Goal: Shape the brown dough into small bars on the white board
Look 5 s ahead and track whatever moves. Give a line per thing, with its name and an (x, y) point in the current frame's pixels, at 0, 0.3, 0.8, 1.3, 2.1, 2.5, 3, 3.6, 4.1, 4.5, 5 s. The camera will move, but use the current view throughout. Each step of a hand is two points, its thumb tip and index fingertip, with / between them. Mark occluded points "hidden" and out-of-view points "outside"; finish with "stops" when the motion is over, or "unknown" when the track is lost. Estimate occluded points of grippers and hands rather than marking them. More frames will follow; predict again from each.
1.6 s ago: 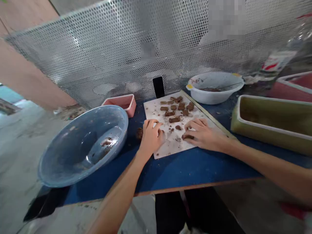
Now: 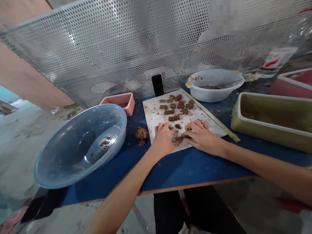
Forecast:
left hand: (182, 140)/(179, 134) (183, 139)/(181, 136) (183, 139)/(182, 137) (183, 139)/(180, 138) (183, 138)/(181, 138) (183, 139)/(181, 138) (182, 138)/(181, 135) (175, 147)/(182, 145) (176, 149)/(183, 148) (176, 151)/(183, 148) (174, 145)/(180, 149)
right hand: (185, 137)/(184, 137) (185, 137)/(182, 136) (184, 138)/(182, 137) (184, 137)/(183, 137) (184, 136)/(184, 136) (184, 136)/(184, 136) (187, 135)/(181, 136) (194, 138)/(188, 138) stops

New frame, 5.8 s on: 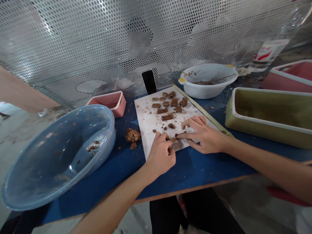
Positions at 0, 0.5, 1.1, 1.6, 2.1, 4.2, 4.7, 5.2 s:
left hand: (169, 147)/(175, 151) (167, 147)/(176, 146) (168, 147)/(177, 145) (167, 145)/(176, 139) (171, 143)/(178, 137) (180, 140)/(179, 132) (187, 139)/(181, 127) (185, 139)/(180, 129)
right hand: (188, 138)/(177, 137) (188, 138)/(176, 137) (189, 138)/(182, 139) (200, 122)/(192, 117) (246, 112)/(237, 112) unknown

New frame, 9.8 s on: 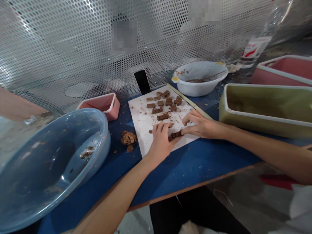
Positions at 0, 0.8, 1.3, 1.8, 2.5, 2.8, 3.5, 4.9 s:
left hand: (180, 137)/(174, 126) (181, 138)/(177, 130) (181, 137)/(177, 129) (177, 140)/(172, 131) (174, 139)/(172, 131) (173, 139)/(173, 133) (172, 138)/(171, 134) (175, 137)/(171, 125)
right hand: (186, 131)/(182, 135) (187, 132)/(181, 132) (188, 134)/(178, 131) (186, 141)/(175, 133) (180, 142)/(176, 133) (175, 137)/(174, 134) (175, 140)/(172, 134) (179, 142)/(174, 138)

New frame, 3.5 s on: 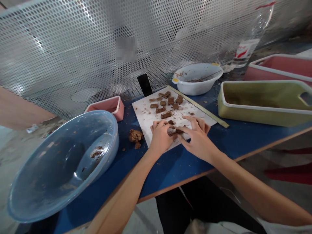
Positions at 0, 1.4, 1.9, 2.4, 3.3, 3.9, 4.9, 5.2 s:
left hand: (177, 134)/(175, 130) (179, 132)/(175, 122) (178, 134)/(174, 123) (163, 128)/(171, 123) (167, 137)/(176, 136) (167, 139)/(176, 136) (166, 136)/(176, 133) (168, 137)/(177, 134)

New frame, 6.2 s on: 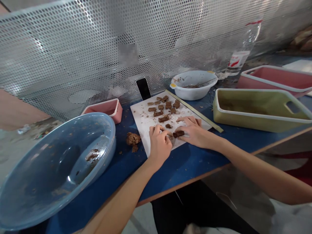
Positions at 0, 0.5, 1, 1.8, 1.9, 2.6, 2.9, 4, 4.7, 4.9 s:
small brown dough bar: (178, 134) (179, 134) (179, 135) (181, 137) (182, 136) (184, 128) (182, 131) (168, 131) (167, 134) (167, 134)
left hand: (162, 137)/(171, 137) (163, 137)/(171, 141) (163, 137)/(172, 140) (163, 136)/(170, 138) (162, 136)/(170, 137) (184, 137)/(179, 132) (184, 136)/(180, 133) (168, 136)/(165, 135) (166, 137)/(163, 137) (166, 136)/(164, 137)
right hand: (178, 136)/(176, 134) (179, 135)/(179, 134) (179, 135)/(180, 135) (181, 137)/(183, 137) (181, 137)/(183, 136) (181, 128)/(181, 128) (179, 130)/(178, 130) (174, 130)/(172, 125) (170, 134)/(170, 133) (171, 134)/(170, 133)

